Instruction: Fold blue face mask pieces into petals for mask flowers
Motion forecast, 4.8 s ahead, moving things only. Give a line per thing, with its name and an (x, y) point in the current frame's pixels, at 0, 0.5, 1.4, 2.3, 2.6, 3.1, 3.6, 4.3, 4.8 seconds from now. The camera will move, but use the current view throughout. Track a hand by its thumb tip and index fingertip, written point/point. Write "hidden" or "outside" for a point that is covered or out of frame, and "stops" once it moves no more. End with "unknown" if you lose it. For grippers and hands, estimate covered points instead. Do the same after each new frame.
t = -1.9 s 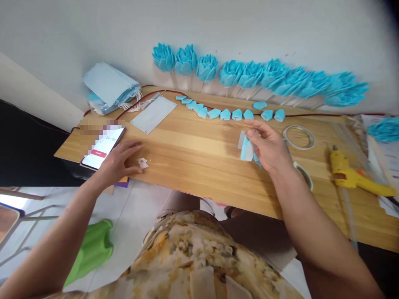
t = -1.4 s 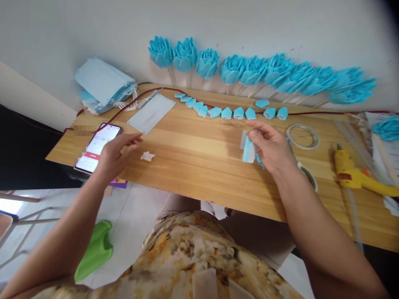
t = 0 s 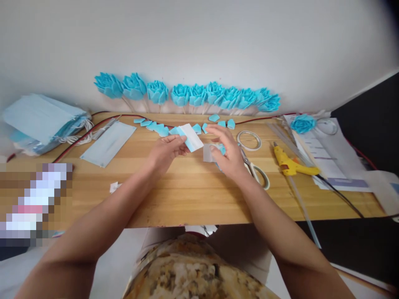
small blue and white mask piece: (190, 138) (194, 143) (193, 141) (194, 142) (195, 145) (199, 143) (199, 155) stops
left hand: (189, 136)/(185, 146) (195, 142)/(191, 148) (196, 143)/(191, 145) (196, 148)/(191, 140) (197, 151)/(194, 141) (197, 147)/(192, 156) (202, 153)/(197, 161) (200, 149)/(194, 159) (200, 148)/(194, 158)
right hand: (210, 147)/(202, 130) (201, 151)/(195, 153) (200, 148)/(203, 149) (207, 140)/(199, 145) (197, 149)/(203, 153) (202, 144)/(203, 150) (203, 150)/(202, 148) (203, 152)/(199, 151) (199, 149)/(201, 151)

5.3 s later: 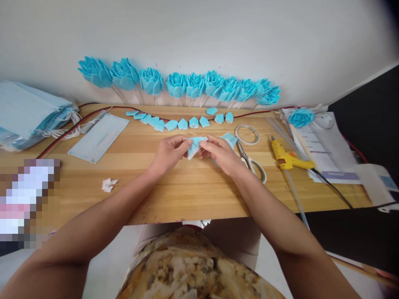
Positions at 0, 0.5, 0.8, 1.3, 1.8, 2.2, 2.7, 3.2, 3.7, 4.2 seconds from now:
small blue and white mask piece: (196, 146) (195, 147) (195, 146) (195, 147) (196, 148) (190, 139) (191, 136) (193, 137) (194, 137) (194, 143)
left hand: (195, 141)/(189, 151) (200, 142)/(192, 148) (202, 143)/(192, 148) (201, 145)/(193, 149) (200, 146)/(193, 151) (192, 135)/(188, 142) (193, 136)/(189, 143) (194, 139)/(190, 145) (195, 142)/(192, 147) (196, 143)/(191, 149)
right hand: (198, 142)/(199, 148) (195, 146)/(198, 149) (193, 149)/(197, 152) (193, 149)/(198, 152) (201, 139)/(202, 144) (201, 147)/(189, 138) (195, 144)/(194, 146) (194, 144)/(200, 146) (195, 144)/(195, 142) (198, 143)/(194, 145)

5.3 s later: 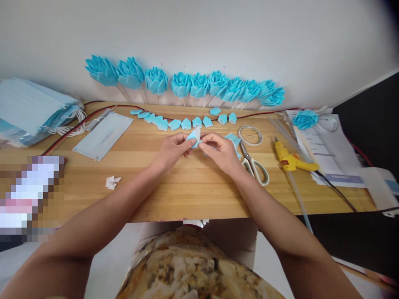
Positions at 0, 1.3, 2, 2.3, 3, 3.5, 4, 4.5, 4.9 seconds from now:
small blue and white mask piece: (195, 137) (197, 142) (197, 147) (196, 146) (197, 144) (194, 140) (194, 141) (196, 142) (197, 143)
left hand: (198, 140)/(193, 145) (200, 146)/(194, 150) (201, 148)/(195, 151) (201, 146)/(195, 150) (203, 143)/(196, 148) (197, 140)/(192, 145) (197, 139)/(194, 144) (200, 142)/(193, 146) (203, 143)/(194, 148)
right hand: (199, 145)/(201, 147) (203, 141)/(199, 139) (203, 143)/(195, 144) (204, 143)/(193, 142) (205, 142)/(193, 141) (206, 138)/(206, 141) (202, 144)/(202, 146) (202, 144)/(202, 145) (202, 145)/(204, 139)

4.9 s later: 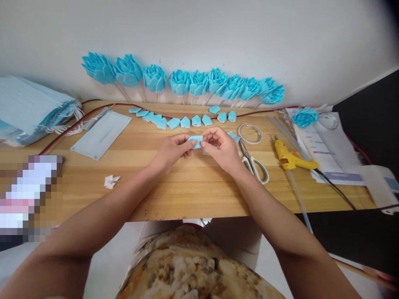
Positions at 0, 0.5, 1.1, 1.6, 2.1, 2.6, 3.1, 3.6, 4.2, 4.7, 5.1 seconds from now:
left hand: (202, 141)/(193, 147) (200, 138)/(194, 142) (193, 135)/(189, 142) (195, 137)/(192, 143) (195, 132)/(192, 144) (196, 133)/(192, 142) (197, 143)/(192, 147) stops
right hand: (202, 143)/(203, 137) (202, 144)/(202, 135) (201, 143)/(200, 133) (200, 144)/(199, 130) (203, 143)/(198, 132) (202, 144)/(197, 132) (201, 145)/(195, 134) (202, 141)/(199, 136) (204, 143)/(197, 143) stops

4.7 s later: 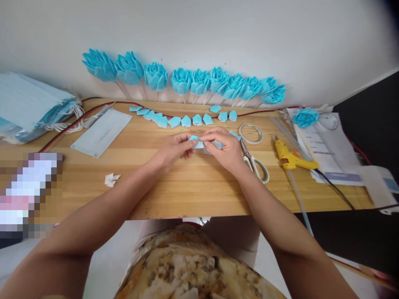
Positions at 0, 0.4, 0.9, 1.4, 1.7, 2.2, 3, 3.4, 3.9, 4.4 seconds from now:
right hand: (205, 141)/(198, 143) (207, 140)/(200, 141) (202, 144)/(198, 132) (205, 144)/(190, 133) (206, 144)/(191, 129) (207, 143)/(193, 126) (203, 140)/(205, 143) stops

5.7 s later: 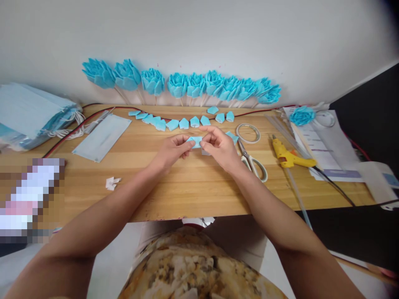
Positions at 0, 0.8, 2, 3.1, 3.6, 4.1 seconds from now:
small blue and white mask piece: (196, 142) (193, 141) (206, 164) stops
thin white tape roll: (247, 133) (247, 133) (213, 150) (211, 148) stops
left hand: (198, 142)/(190, 147) (195, 141)/(189, 146) (208, 167)/(202, 170) stops
right hand: (200, 143)/(199, 130) (247, 138)/(245, 135) (228, 164)/(221, 164) (226, 162)/(220, 162) stops

